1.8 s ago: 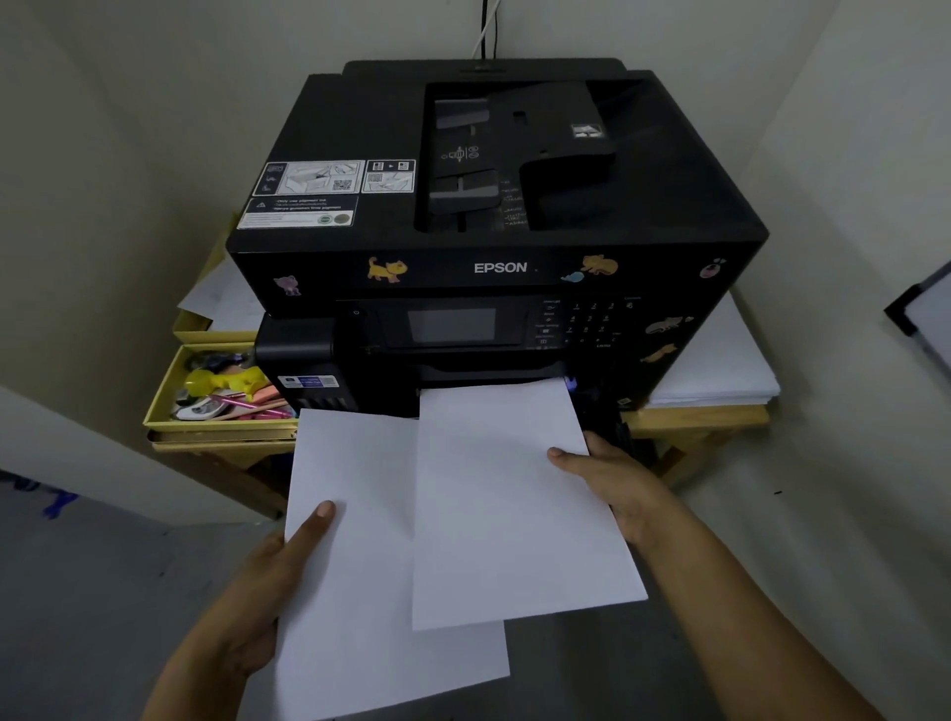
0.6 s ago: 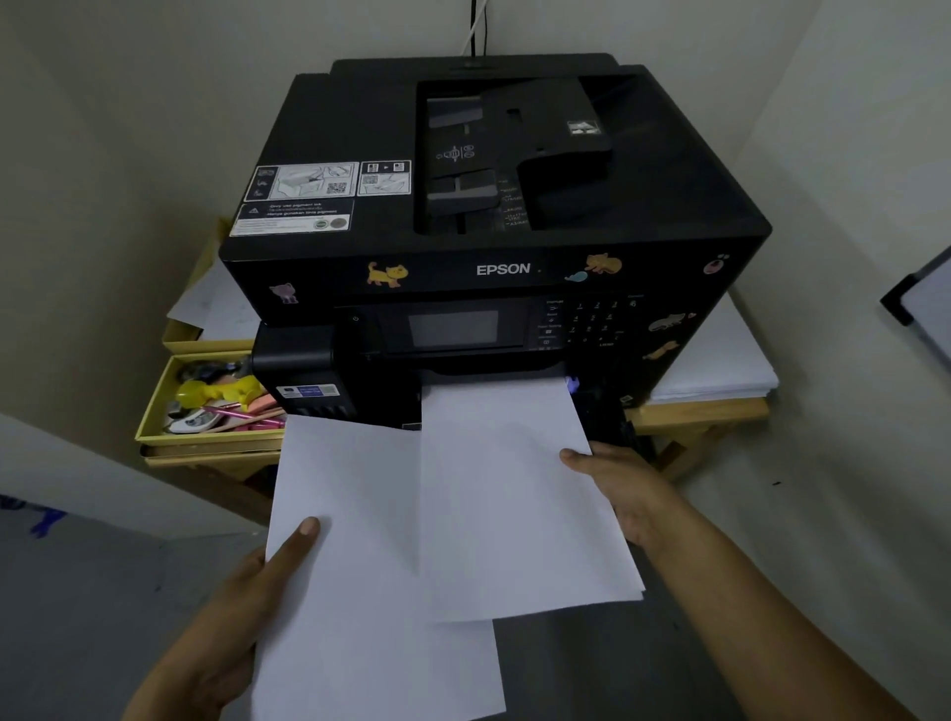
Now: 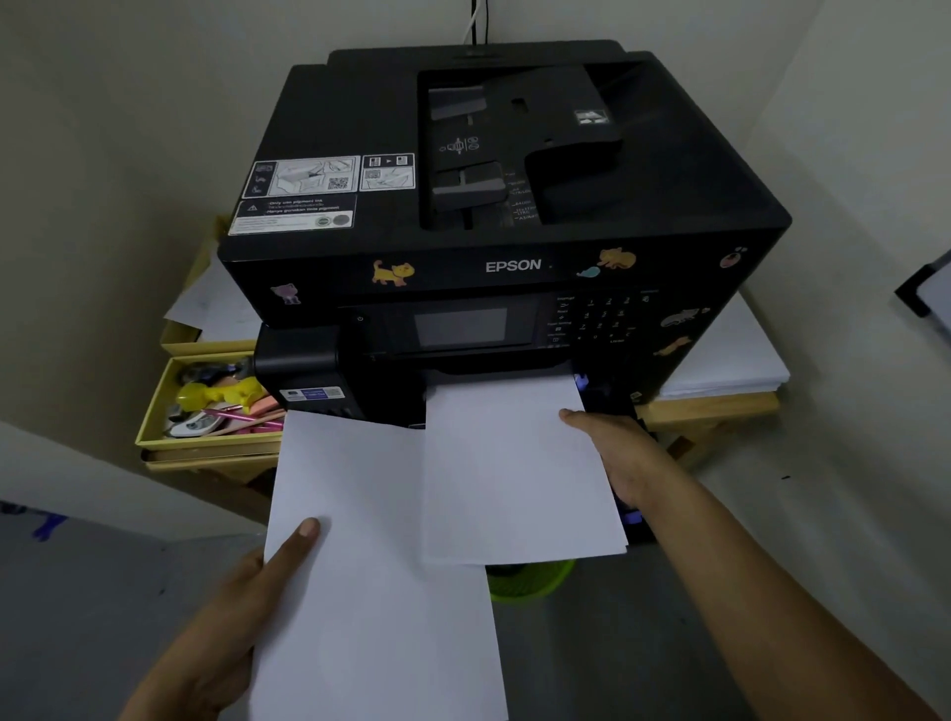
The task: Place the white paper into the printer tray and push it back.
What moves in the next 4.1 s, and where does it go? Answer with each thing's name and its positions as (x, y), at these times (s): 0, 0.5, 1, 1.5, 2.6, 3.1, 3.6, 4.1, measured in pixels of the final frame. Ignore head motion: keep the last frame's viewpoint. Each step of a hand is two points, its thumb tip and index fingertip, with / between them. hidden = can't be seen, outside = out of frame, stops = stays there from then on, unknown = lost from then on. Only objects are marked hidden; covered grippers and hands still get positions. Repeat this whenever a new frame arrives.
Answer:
white paper stack: (513, 464) (512, 463) (507, 441) (507, 442) (502, 429) (505, 432) stops
white paper stack: (374, 572) (375, 571) (378, 569) (373, 573) (378, 565) (365, 572) (360, 574) (345, 570)
left hand: (330, 510)/(338, 529) (319, 523)/(333, 534) (320, 525)/(333, 532) (313, 528)/(324, 538) (324, 525)/(328, 539) (303, 534)/(315, 542) (305, 536)/(324, 556) (301, 604)/(308, 608)
right hand: (560, 416)/(554, 423) (579, 469)/(574, 470) (573, 433)/(570, 434) (572, 458)/(588, 423) (562, 441)/(554, 435) (556, 484)/(570, 429) (551, 487)/(549, 451) (572, 482)/(571, 447)

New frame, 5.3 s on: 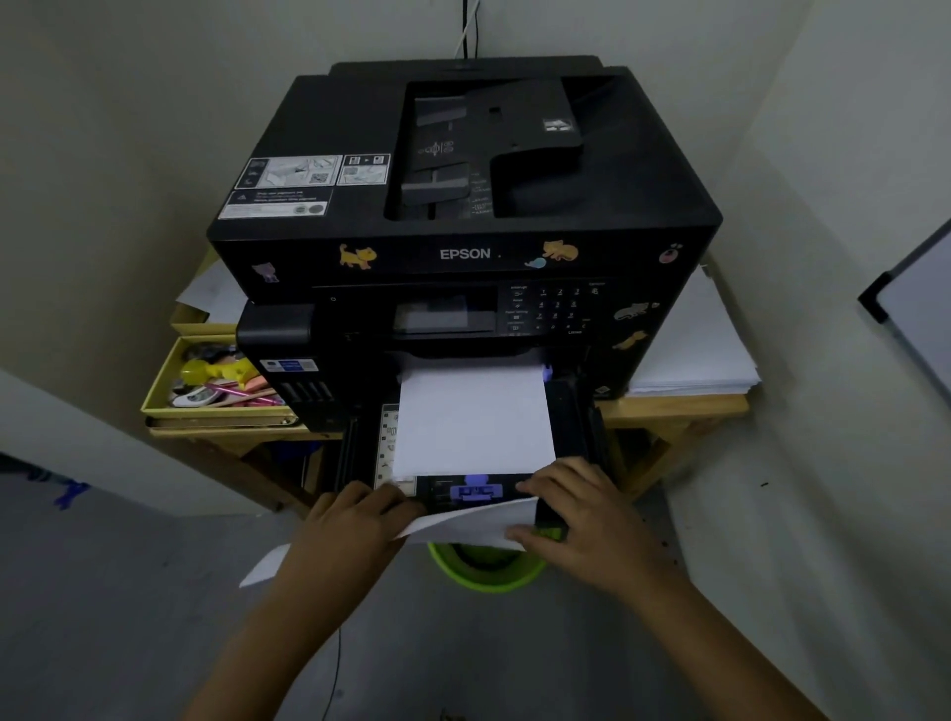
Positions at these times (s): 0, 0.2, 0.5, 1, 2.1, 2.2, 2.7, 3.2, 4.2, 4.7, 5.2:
white paper stack: (416, 532) (424, 539) (422, 535) (423, 520) (426, 516) (433, 513) (439, 512) (439, 511) (427, 520) (432, 467) (429, 425)
black paper tray with blue guides: (473, 461) (472, 460) (474, 460) (473, 448) (473, 446) (473, 446) (476, 445) (474, 444) (473, 449) (471, 410) (468, 386)
left hand: (383, 571)/(409, 527) (393, 556)/(423, 506) (401, 539)/(426, 499) (399, 517)/(427, 484) (419, 505)/(433, 483) (422, 498)/(433, 483) (424, 495)/(434, 485) (423, 502)/(437, 481) (414, 508)/(426, 496) (411, 461)/(421, 439) (413, 419)/(426, 394)
right hand: (511, 531)/(521, 486) (518, 527)/(526, 500) (521, 524)/(529, 503) (520, 504)/(528, 486) (518, 503)/(528, 487) (517, 505)/(530, 489) (517, 505)/(531, 492) (519, 504)/(529, 492) (528, 514)/(525, 494) (521, 456)/(525, 444) (519, 420)/(525, 394)

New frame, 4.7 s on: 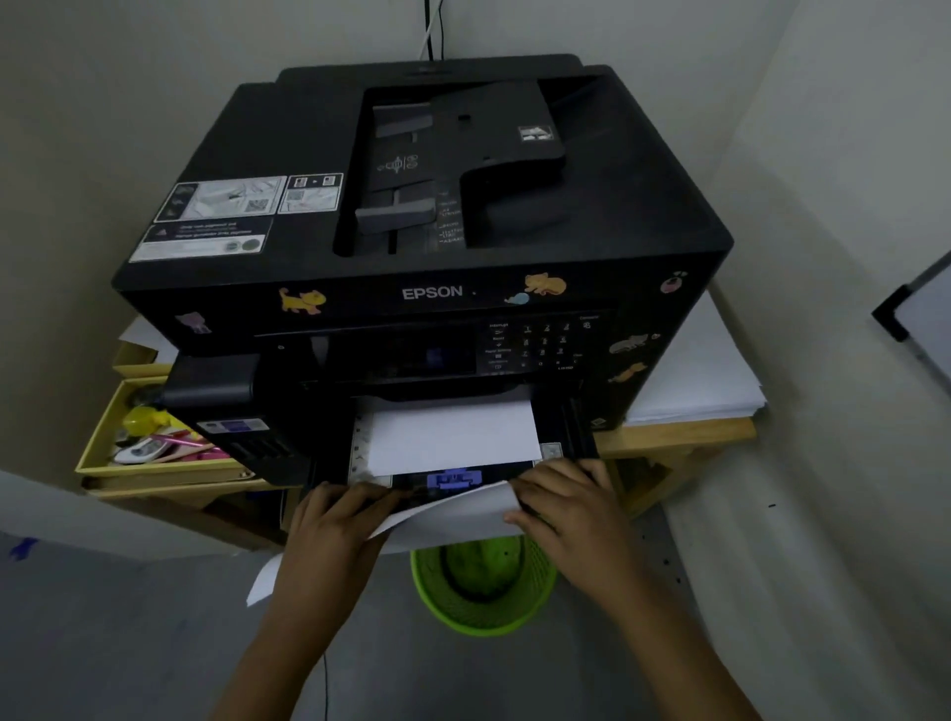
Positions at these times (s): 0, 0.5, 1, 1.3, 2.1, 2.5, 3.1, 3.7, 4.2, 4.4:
white paper stack: (409, 529) (404, 480) (413, 488) (417, 477) (422, 489) (430, 494) (419, 478) (442, 469) (425, 470) (418, 500)
black paper tray with blue guides: (452, 461) (438, 419) (439, 423) (441, 413) (436, 410) (435, 412) (429, 403) (428, 396) (409, 405) (409, 405)
left hand: (383, 526)/(396, 495) (385, 476)/(400, 443) (380, 497)/(395, 449) (390, 498)/(405, 437) (391, 494)/(412, 450) (414, 503)/(416, 454) (393, 494)/(401, 430) (402, 483)/(404, 420) (397, 497)/(410, 463) (380, 523)/(392, 505)
right hand: (510, 512)/(514, 496) (507, 467)/(512, 436) (554, 454)/(542, 435) (547, 435)/(559, 424) (549, 419)/(547, 380) (544, 418)/(549, 378) (522, 454)/(527, 411) (510, 464)/(522, 411) (501, 463)/(520, 419) (511, 466)/(520, 444)

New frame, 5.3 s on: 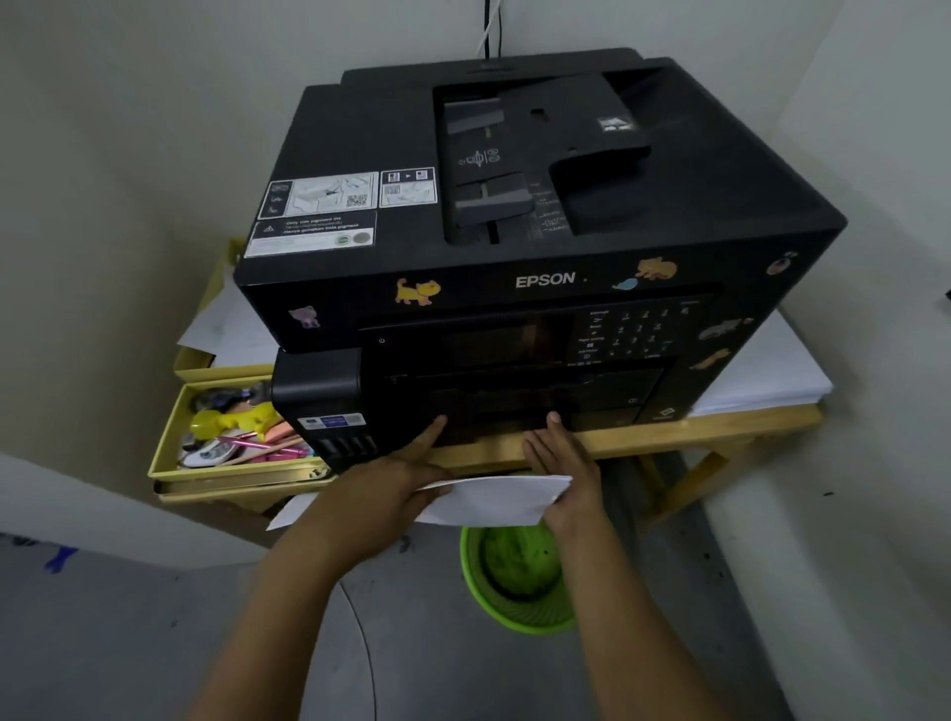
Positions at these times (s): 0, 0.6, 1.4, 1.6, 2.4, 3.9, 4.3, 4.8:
white paper stack: (446, 502) (493, 473) (483, 474) (493, 485) (412, 382) (412, 388) (408, 415) (469, 501)
black paper tray with blue guides: (513, 422) (518, 419) (523, 432) (527, 440) (523, 448) (545, 514) (562, 530) (706, 509)
left hand: (448, 490)/(463, 485) (463, 477)/(478, 453) (468, 462)/(472, 451) (477, 472)/(479, 458) (338, 397)/(350, 407) (341, 388)/(346, 395) (346, 422)/(348, 450) (401, 481)/(407, 492)
right hand: (541, 422)/(537, 429) (543, 426)/(542, 433) (548, 455)/(550, 459) (563, 480)/(557, 473) (563, 474)/(556, 472) (587, 572)/(573, 574) (624, 561)/(620, 586) (580, 512)/(549, 493)

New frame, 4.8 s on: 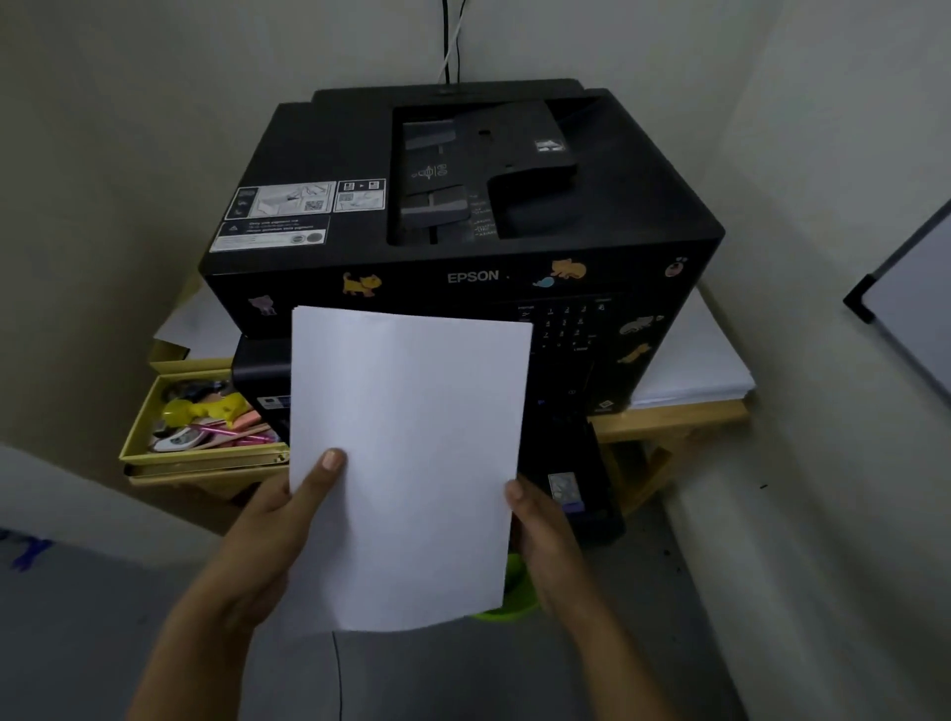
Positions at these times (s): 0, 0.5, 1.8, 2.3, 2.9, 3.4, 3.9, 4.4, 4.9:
white paper stack: (404, 468) (479, 537) (492, 533) (499, 501) (494, 488) (490, 466) (487, 455) (482, 462) (477, 453)
left hand: (338, 445)/(350, 460) (409, 495)/(422, 506) (422, 490)/(415, 521) (422, 489)/(429, 503) (417, 484)/(426, 479) (419, 460)/(425, 460) (421, 435)/(415, 441) (410, 486)/(416, 476) (407, 463)/(409, 447)
right hand: (501, 477)/(483, 468) (541, 506)/(533, 487) (541, 509)/(528, 494) (544, 483)/(533, 481) (542, 471)/(543, 457) (533, 451)/(528, 448) (527, 425)/(534, 422) (551, 475)/(539, 478) (548, 449)/(538, 444)

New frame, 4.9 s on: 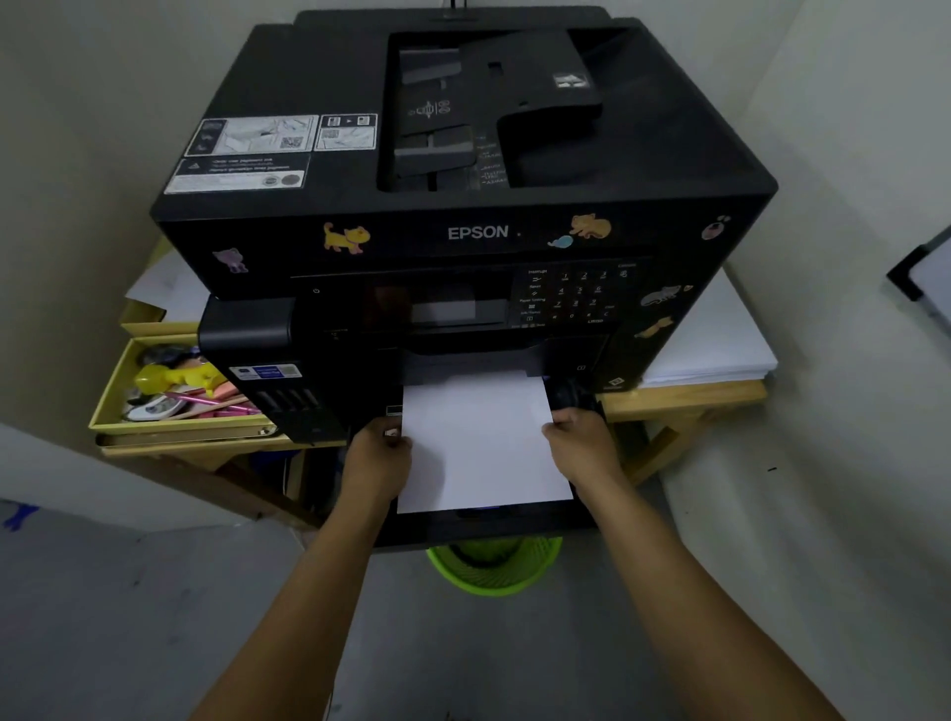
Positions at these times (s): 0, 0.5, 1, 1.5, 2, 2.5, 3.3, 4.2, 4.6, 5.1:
white paper stack: (478, 436) (479, 429) (479, 429) (483, 428) (485, 430) (491, 411) (491, 411) (491, 411) hidden hidden
black paper tray with blue guides: (478, 517) (478, 517) (478, 517) (478, 517) (478, 517) (483, 489) (481, 428) (480, 392) (480, 382) (478, 374)
left hand: (401, 440)/(404, 423) (408, 462)/(394, 423) (405, 459)/(397, 417) (422, 486)/(408, 418) (423, 483)/(409, 422) (442, 539)/(423, 480) (440, 453)/(419, 404) (426, 410)/(393, 342) (425, 405)/(389, 336) (426, 392)/(388, 338)
right hand: (553, 428)/(543, 422) (553, 443)/(554, 419) (541, 442)/(549, 410) (533, 477)/(525, 422) (531, 473)/(532, 430) (544, 532)/(556, 478) (534, 453)/(548, 408) (524, 394)/(571, 330) (525, 387)/(572, 328) (525, 374)/(570, 329)

